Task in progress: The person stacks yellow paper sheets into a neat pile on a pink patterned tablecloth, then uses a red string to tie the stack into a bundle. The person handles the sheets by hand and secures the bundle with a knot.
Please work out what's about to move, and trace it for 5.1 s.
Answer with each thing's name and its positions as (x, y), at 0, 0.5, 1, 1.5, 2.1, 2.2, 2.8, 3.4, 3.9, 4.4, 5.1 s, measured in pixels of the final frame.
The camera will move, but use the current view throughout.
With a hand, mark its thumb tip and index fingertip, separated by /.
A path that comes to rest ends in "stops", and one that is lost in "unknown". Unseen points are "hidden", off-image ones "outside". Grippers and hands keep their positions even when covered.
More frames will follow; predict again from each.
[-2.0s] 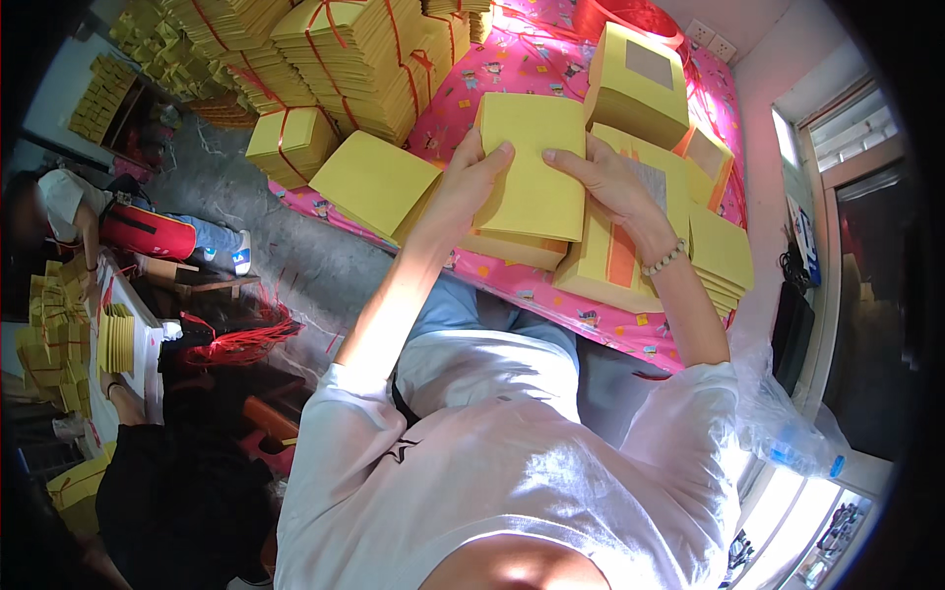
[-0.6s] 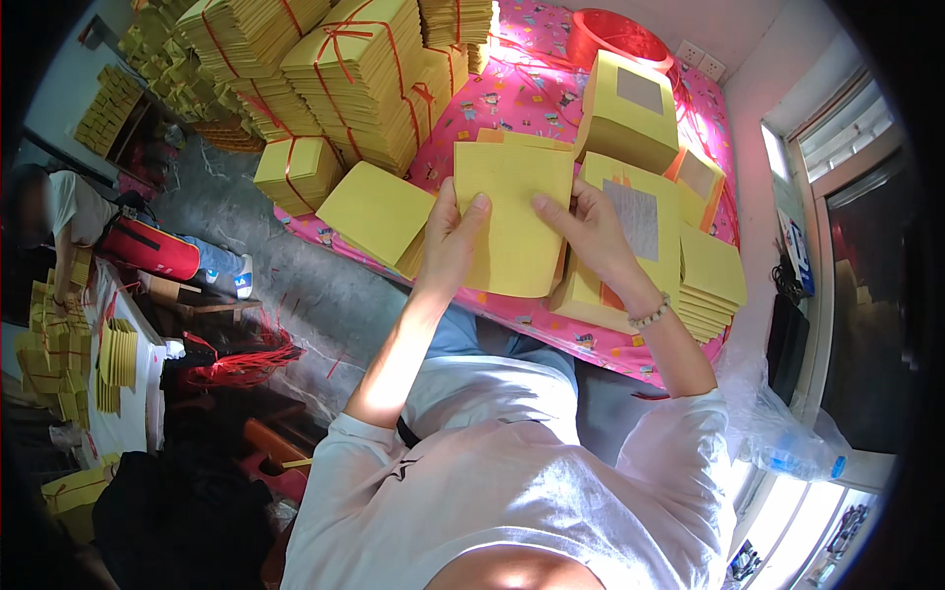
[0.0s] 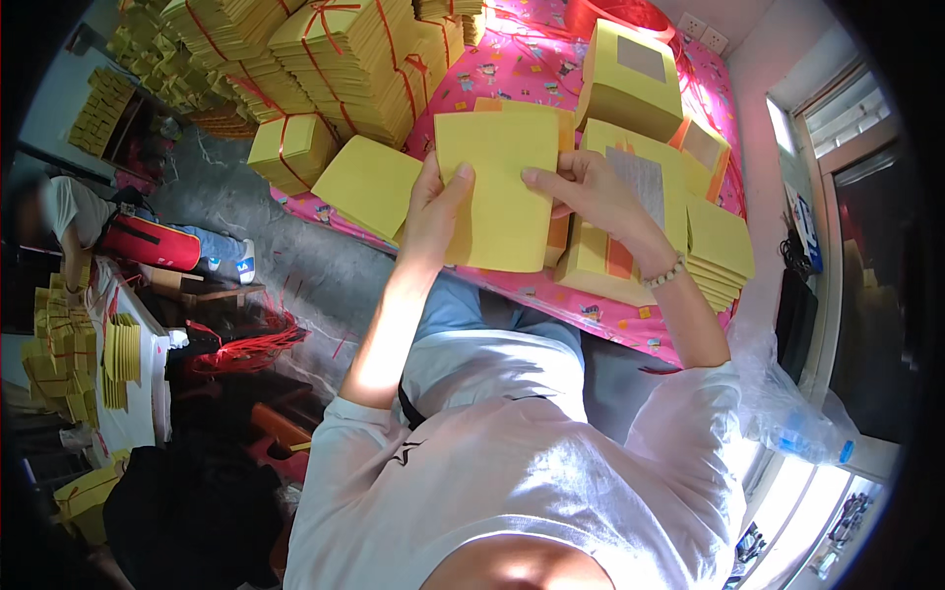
folded yellow paper packet: (498, 189) (486, 173) (446, 172) (366, 170) (385, 188) (384, 189) (386, 187) (378, 183) stops
yellow paper packet with gold foil: (563, 136) (563, 136) (563, 136) (563, 136) (563, 136) (563, 136) (563, 136) (563, 136) (521, 169) stops
left hand: (472, 166)/(477, 149) (457, 154)/(462, 138) (409, 164)/(411, 145) (331, 179)/(332, 164) (364, 194)/(363, 186) (365, 194)/(362, 189) (368, 193)/(330, 197) (364, 193)/(328, 178) (472, 235)/(477, 201) (467, 237)/(474, 207) (480, 236)/(482, 204)
right hand: (531, 161)/(531, 180) (511, 171)/(518, 181) (486, 206)/(487, 206) (406, 156)/(423, 167) (422, 175)/(439, 164) (424, 175)/(438, 164) (448, 169)/(461, 157) (540, 243)/(546, 218) (542, 232)/(557, 226) (540, 223)/(555, 220) (540, 217)/(558, 214)

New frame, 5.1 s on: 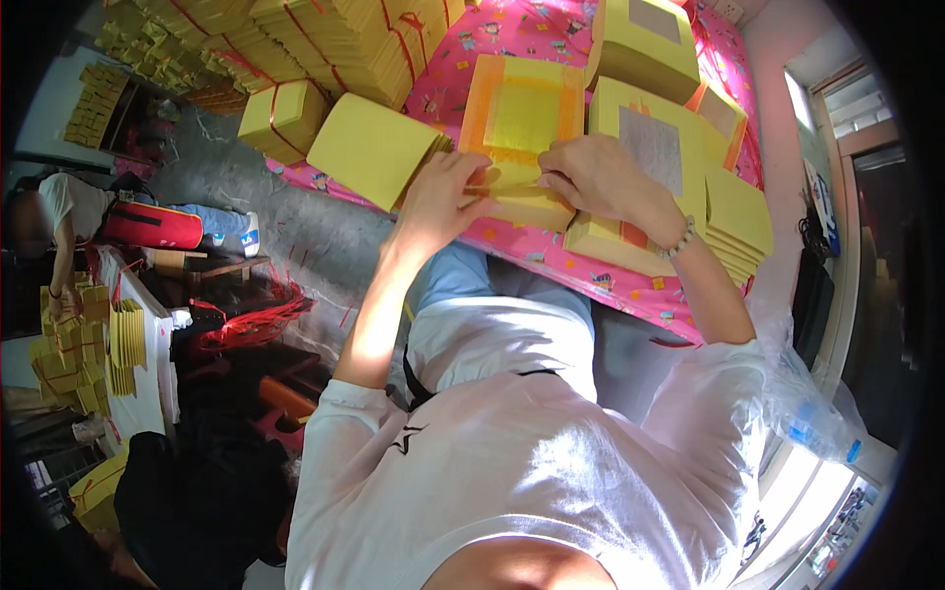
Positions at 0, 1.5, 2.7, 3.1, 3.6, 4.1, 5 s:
yellow paper packet with gold foil: (521, 121) (533, 111) (530, 110) (531, 109) (523, 101) (535, 114) (535, 129)
left hand: (483, 199)/(485, 165) (509, 125)/(492, 76) (505, 120)/(495, 87) (503, 121)/(499, 90) (501, 108)/(497, 79) (515, 107)/(527, 99) (501, 119)/(505, 107)
right hand: (548, 179)/(567, 176) (550, 111)/(550, 76) (545, 139)/(542, 106) (552, 102)/(564, 50) (553, 84)/(576, 32) (557, 110)/(552, 104) (560, 147)/(566, 97)

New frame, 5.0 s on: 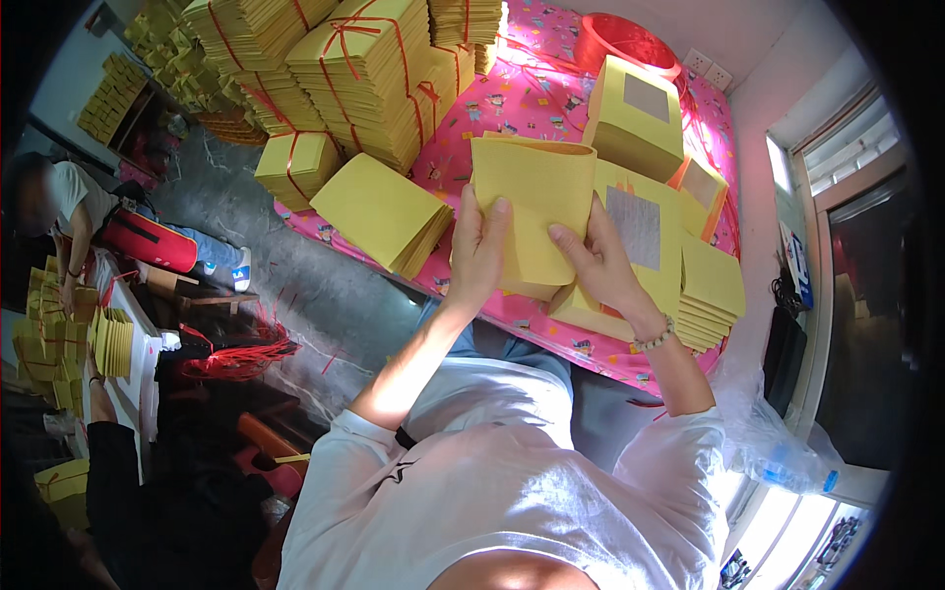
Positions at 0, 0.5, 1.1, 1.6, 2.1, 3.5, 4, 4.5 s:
yellow paper packet with gold foil: (533, 209) (526, 227) (507, 239) (476, 232) (422, 226) (378, 209) (378, 214) (396, 226)
small stack of folded yellow paper: (416, 239) (416, 239) (416, 239) (416, 239) (416, 239) (416, 239) (398, 224) (378, 240)
left hand: (504, 198)/(508, 186) (495, 213)/(497, 194) (476, 229)/(482, 213) (444, 227)/(447, 207) (392, 235)/(394, 213) (358, 216)/(360, 217) (356, 242)/(360, 248) (343, 258)/(368, 248)
right hand: (553, 227)/(562, 180) (566, 196)/(561, 199) (538, 225)/(536, 227) (517, 246)/(518, 240) (490, 276)/(508, 275) (410, 206)/(421, 181) (393, 218)/(410, 217) (366, 249)/(399, 227)

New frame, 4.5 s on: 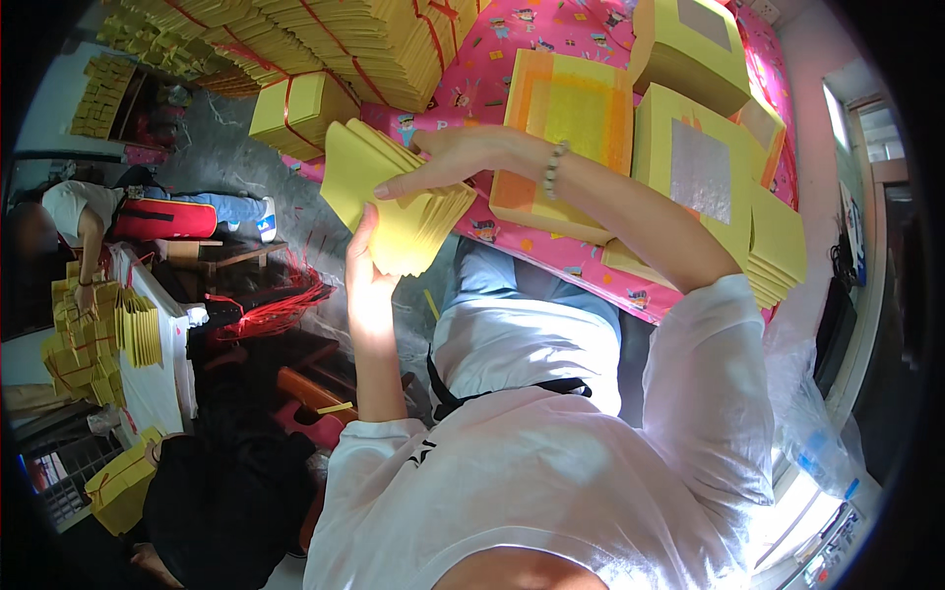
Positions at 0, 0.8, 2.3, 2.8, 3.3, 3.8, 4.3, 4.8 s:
yellow paper packet with gold foil: (421, 165) (571, 137) (785, 140) (844, 222) (802, 222) (761, 235) (757, 225) (768, 220)
small stack of folded yellow paper: (396, 201) (613, 220) (832, 196) (825, 235) (791, 231) (764, 252) stops
thick stack of folded yellow paper: (775, 248) (775, 248) (775, 248) (775, 248) (775, 248) (775, 248) (775, 248) (768, 286)
left hand: (363, 208)/(391, 192) (421, 154)/(481, 131) (796, 179)/(726, 90) (828, 316)/(803, 218) (745, 311)/(772, 280) (716, 320)/(752, 295) (719, 352)/(723, 305) (723, 295)/(718, 282)
right hand: (386, 200)/(425, 166) (598, 168)/(587, 144) (814, 170)/(785, 126) (856, 216)/(836, 167) (818, 224)/(790, 183) (775, 234)/(753, 201) (767, 224)/(749, 198) (773, 217)/(751, 193)

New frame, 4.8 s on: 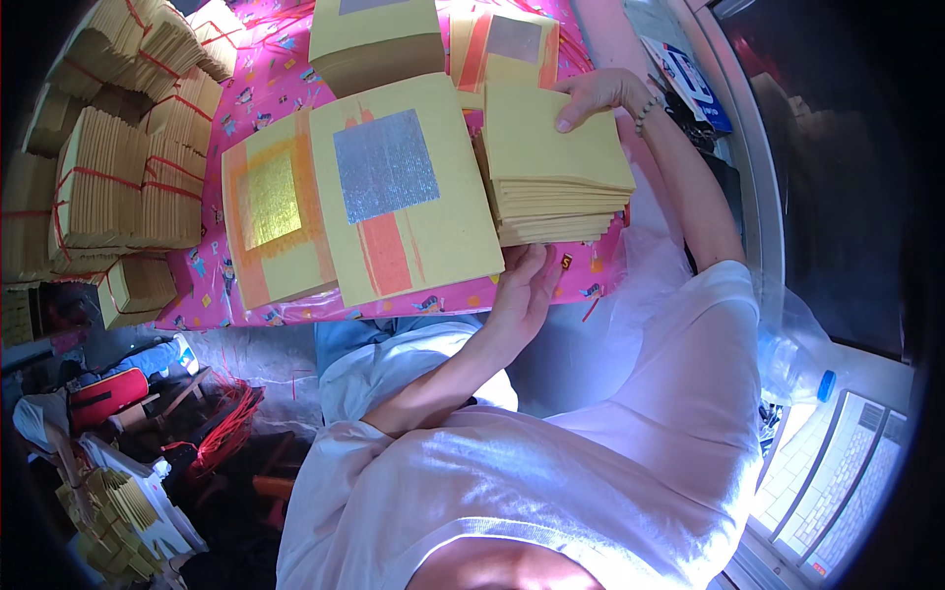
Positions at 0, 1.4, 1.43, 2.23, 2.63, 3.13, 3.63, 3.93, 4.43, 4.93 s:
yellow paper packet with gold foil: (558, 137) (429, 45) (431, 46) (391, 58) (405, 33) (394, 33) (399, 34) (382, 37) (388, 26) (394, 33)
small stack of folded yellow paper: (558, 177) (422, 109) (424, 110) (410, 133) (421, 112) (415, 119) (416, 123) (402, 131) (408, 118) (407, 128)
thick stack of folded yellow paper: (551, 226) (362, 280) (363, 280) (346, 314) (367, 282) (365, 285) (363, 293) (361, 288) (360, 286) (366, 282)
left hand: (539, 247)/(533, 234) (317, 137)/(348, 141) (317, 136)/(347, 142) (311, 130)/(293, 63) (276, 149)/(288, 97) (261, 176)/(286, 129) (325, 205)/(315, 160) (325, 207)/(331, 179) (262, 177)/(299, 134) (289, 166)/(313, 143)
right hand: (557, 132)/(534, 118) (432, 41)/(430, 62) (430, 44)/(428, 63) (512, 13)/(446, 41) (512, 65)/(461, 73) (503, 69)/(460, 72) (499, 76)/(453, 83) (482, 76)/(450, 74) (487, 93)/(457, 89) (482, 103)/(452, 100)

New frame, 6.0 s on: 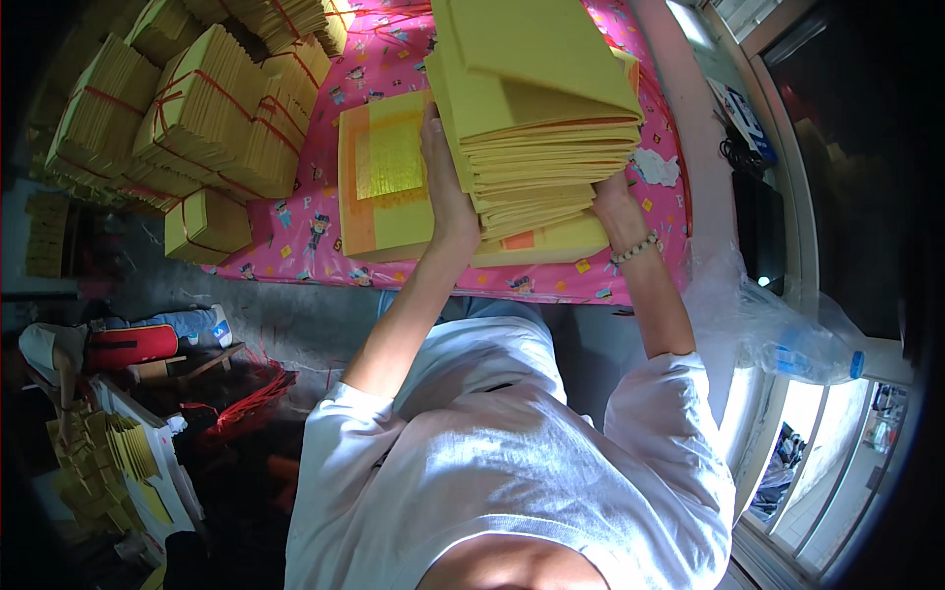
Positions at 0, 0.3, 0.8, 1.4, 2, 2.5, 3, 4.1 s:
yellow paper packet with gold foil: (539, 44) (545, 51) (553, 44) (542, 40) (564, 37) (563, 33) (554, 22) (547, 17)
small stack of folded yellow paper: (539, 122) (546, 129) (548, 124) (541, 120) (548, 115) (545, 108) (543, 103) (536, 103)
left hand: (430, 145)/(453, 134) (440, 139)/(443, 122) (446, 160)/(450, 139) (443, 159)/(448, 139) (450, 163)/(450, 139) (425, 138)/(448, 113) (410, 132)/(438, 134) (415, 20)/(459, 38)
right hand: (594, 116)/(565, 115) (599, 120)/(571, 121) (598, 126)/(571, 125) (606, 118)/(573, 112) (608, 123)/(572, 114) (611, 102)/(572, 98) (612, 95)/(570, 94) (606, 188)/(656, 143)

